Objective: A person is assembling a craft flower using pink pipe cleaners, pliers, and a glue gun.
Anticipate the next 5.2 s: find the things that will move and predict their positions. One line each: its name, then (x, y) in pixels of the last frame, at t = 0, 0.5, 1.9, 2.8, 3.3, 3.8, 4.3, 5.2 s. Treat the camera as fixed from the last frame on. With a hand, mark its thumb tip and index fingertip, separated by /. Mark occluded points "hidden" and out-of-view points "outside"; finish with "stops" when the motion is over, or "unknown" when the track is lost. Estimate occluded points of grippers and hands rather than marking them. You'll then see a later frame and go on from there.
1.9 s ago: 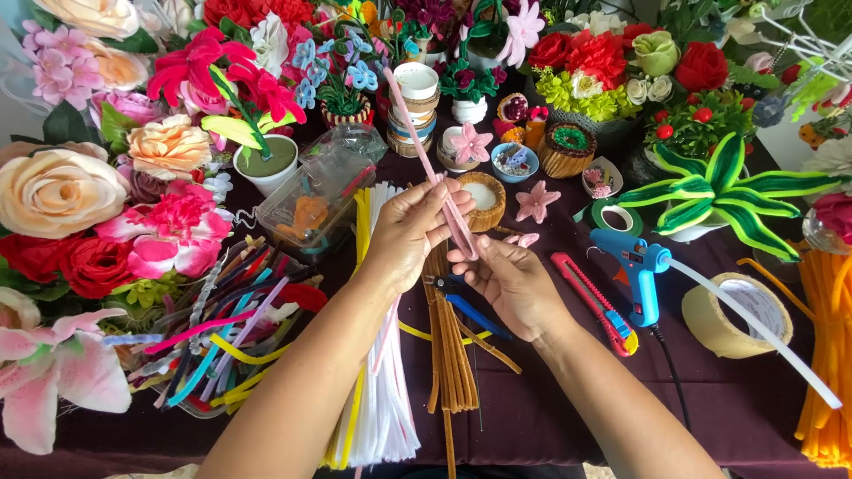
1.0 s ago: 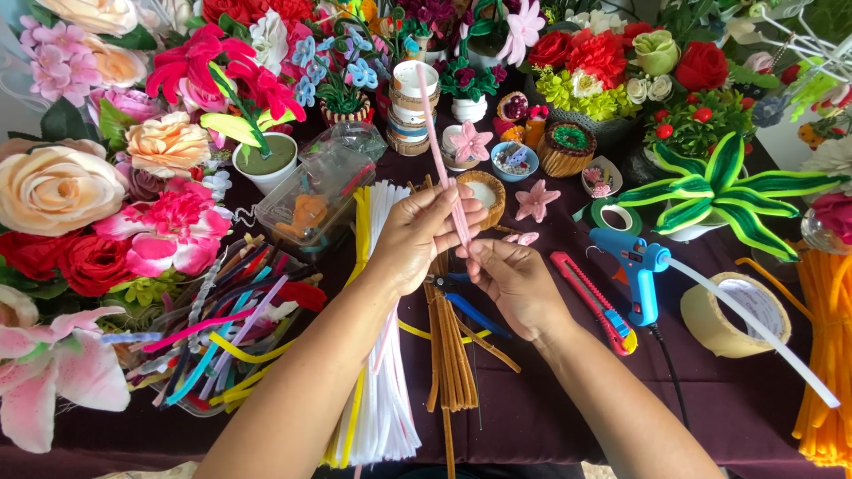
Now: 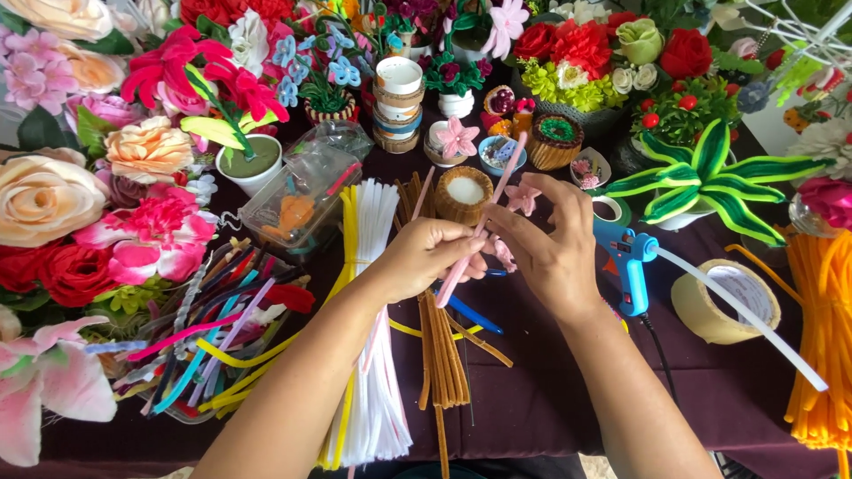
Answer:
pink pipe cleaner: (477, 233) (462, 247) (460, 203) (465, 203) (431, 194) (433, 193) (433, 192) (479, 234)
left hand: (480, 243)/(490, 248) (475, 228)/(483, 226) (465, 209)/(478, 204) (470, 211)/(484, 205) (429, 180)/(441, 174) (435, 182)/(447, 177) (435, 182)/(447, 173) (480, 240)/(493, 242)
right hand: (496, 218)/(490, 206) (486, 227)/(488, 228) (459, 241)/(466, 230) (465, 233)/(460, 236) (460, 238)/(450, 247) (462, 239)/(456, 241) (463, 241)/(460, 239) (508, 209)/(499, 197)

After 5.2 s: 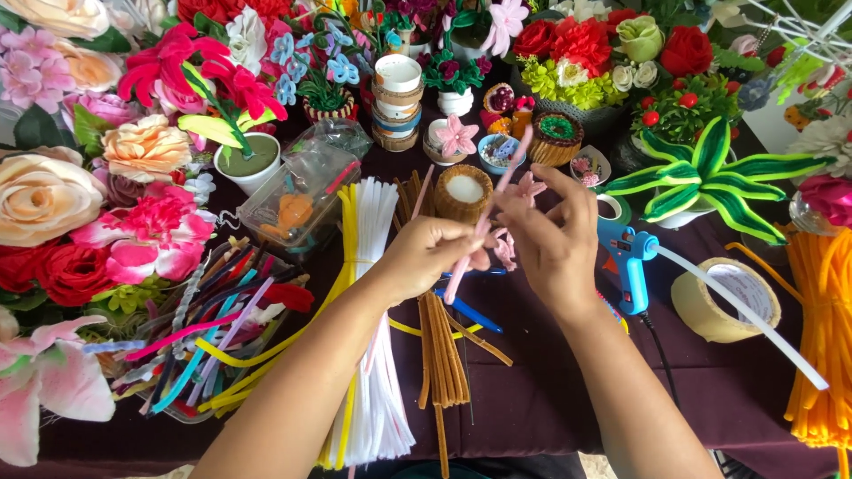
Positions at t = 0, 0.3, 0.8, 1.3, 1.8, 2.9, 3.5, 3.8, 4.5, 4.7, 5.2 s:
pink pipe cleaner: (478, 233) (471, 245) (465, 248) (468, 250) (461, 256) (454, 272) (455, 267) (444, 222) stops
left hand: (480, 239)/(492, 241) (477, 240)/(489, 240) (465, 231)/(479, 234) (465, 226)/(480, 226) (477, 235)/(493, 233) (482, 254)/(488, 268) (478, 241)/(491, 251) (448, 194)/(460, 188) (449, 191)/(458, 169) (440, 183)/(448, 163) (433, 180)/(438, 165)
right hand: (507, 208)/(498, 196) (494, 216)/(497, 217) (484, 219)/(481, 227) (479, 220)/(476, 219) (475, 230)/(480, 217) (491, 255)/(486, 237) (487, 233)/(483, 220) (453, 240)/(441, 242) (445, 244)/(436, 251) (448, 246)/(443, 245) (455, 241)/(453, 246)

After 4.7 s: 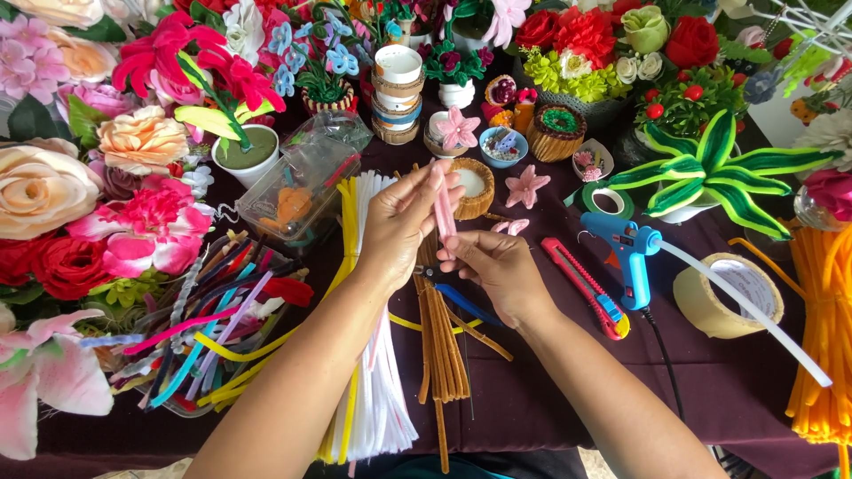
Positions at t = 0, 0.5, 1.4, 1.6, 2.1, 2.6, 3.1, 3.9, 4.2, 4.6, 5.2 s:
pink pipe cleaner: (443, 210) (442, 213) (435, 206) (434, 208) (433, 209) (433, 198) (430, 194) (456, 212) stops
blue-handled pliers: (458, 291) (458, 291) (458, 291) (458, 291) (458, 291) (458, 291) (450, 265) (494, 242) (495, 242) (491, 237) (479, 248)
left hand: (440, 178)/(448, 158) (432, 175)/(438, 160) (421, 174)/(427, 162) (414, 170)/(417, 156) (415, 174)/(419, 159) (434, 179)/(439, 163) (432, 179)/(438, 160) (462, 201)/(468, 226) (462, 201)/(464, 232) (462, 205)/(467, 232) (464, 204)/(477, 222)
right hand: (448, 242)/(443, 241) (455, 237)/(453, 242) (457, 239)/(450, 237) (469, 228)/(449, 223) (448, 240)/(439, 249) (461, 240)/(452, 230) (454, 293)/(464, 249) (502, 241)/(460, 252) (501, 240)/(462, 249) (498, 244)/(465, 248) (480, 244)/(459, 276)

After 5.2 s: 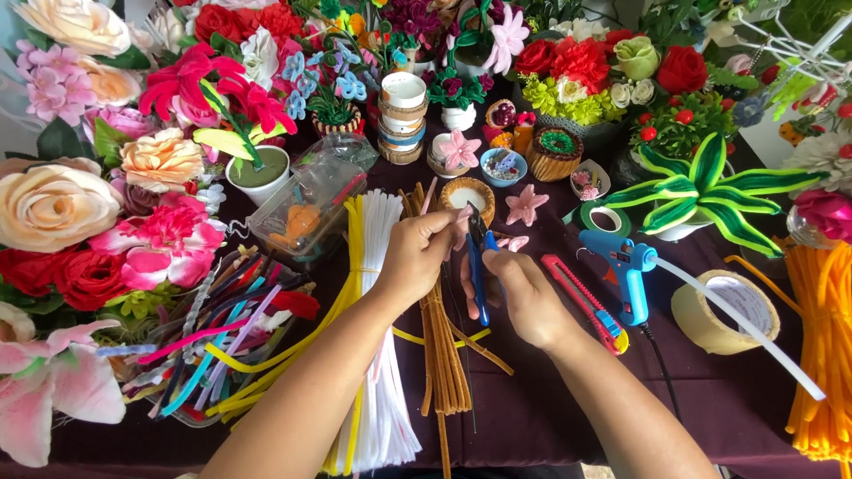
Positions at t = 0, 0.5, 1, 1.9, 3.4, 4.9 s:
pink pipe cleaner: (461, 226) (411, 200) (419, 205) (422, 210) (447, 219) (448, 217)
blue-handled pliers: (481, 262) (477, 259) (467, 260) (466, 268) (456, 300) (456, 300)
left hand: (466, 220)/(478, 238) (406, 185)/(417, 171) (414, 186)/(424, 174) (419, 189)/(428, 179) (451, 206)/(456, 194) (461, 212)/(460, 203)
right hand: (482, 258)/(461, 289) (470, 278)/(473, 239) (461, 284)/(465, 240) (461, 279)/(471, 250) (469, 247)/(471, 241) (464, 251)/(461, 245)

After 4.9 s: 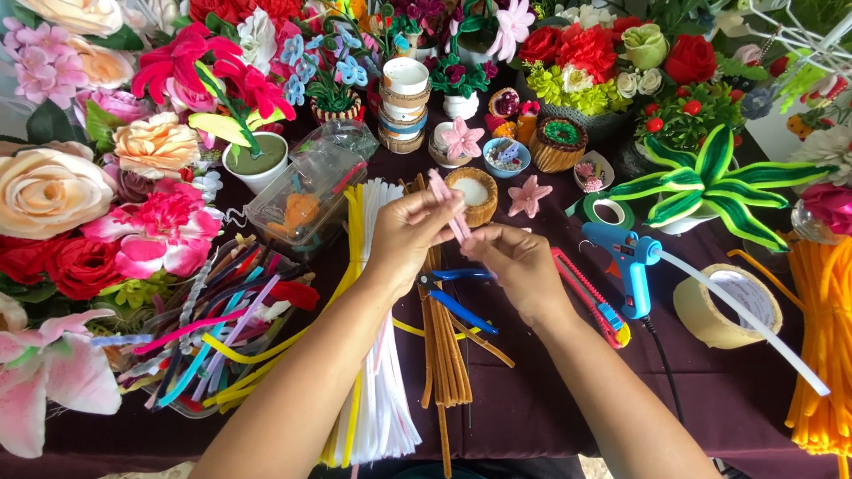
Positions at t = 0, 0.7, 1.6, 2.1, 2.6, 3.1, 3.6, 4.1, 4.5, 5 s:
pink pipe cleaner: (450, 208) (464, 241) (465, 234) (463, 231) (452, 229) (486, 230) (473, 242) (477, 234) (482, 225) (474, 224)
left hand: (464, 202)/(463, 193) (477, 219)/(476, 210) (485, 222)/(487, 216) (477, 212)/(479, 206) (461, 205)/(464, 204) (462, 203)/(469, 207) (476, 219)/(483, 218) (480, 234)/(483, 213) (475, 221)/(480, 208) (471, 215)/(476, 208)
right hand: (466, 242)/(463, 236) (471, 251)/(467, 244) (468, 231)/(472, 239) (475, 234)/(472, 245) (462, 253)/(450, 256) (485, 255)/(474, 251) (472, 251)/(467, 248) (469, 254)/(468, 255) (469, 230)/(476, 245) (474, 235)/(469, 239)

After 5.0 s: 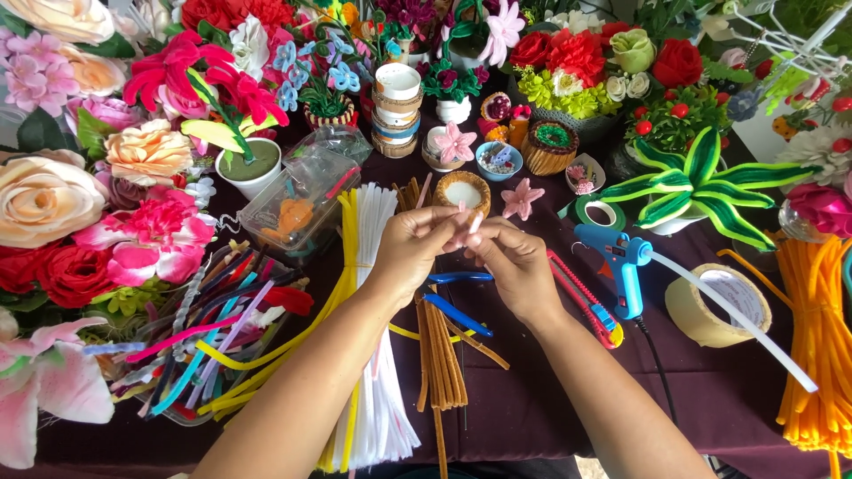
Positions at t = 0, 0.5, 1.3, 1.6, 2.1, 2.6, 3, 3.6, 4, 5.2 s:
pink pipe cleaner: (467, 226) (463, 226) (461, 198) (455, 199) (452, 201) (440, 198) (441, 202) (442, 204) (451, 210) (459, 217)
short pink pipe cleaner piece: hidden hidden (490, 272) hidden hidden hidden (460, 224) (474, 236) (475, 233) (493, 251)
left hand: (464, 218)/(469, 210) (467, 214)/(474, 208) (469, 179)/(474, 178) (460, 179)/(462, 178) (455, 184)/(457, 181) (444, 186)/(440, 178) (446, 187)/(441, 172) (451, 193)/(455, 192) (461, 193)/(462, 187) (472, 202)/(473, 195)
right hand: (467, 238)/(462, 242) (469, 227)/(464, 239) (466, 204)/(456, 218) (461, 203)/(453, 215) (465, 202)/(453, 214) (469, 247)/(471, 238) (475, 235)/(467, 226) (474, 223)/(462, 217) (464, 232)/(460, 235) (466, 214)/(471, 215)

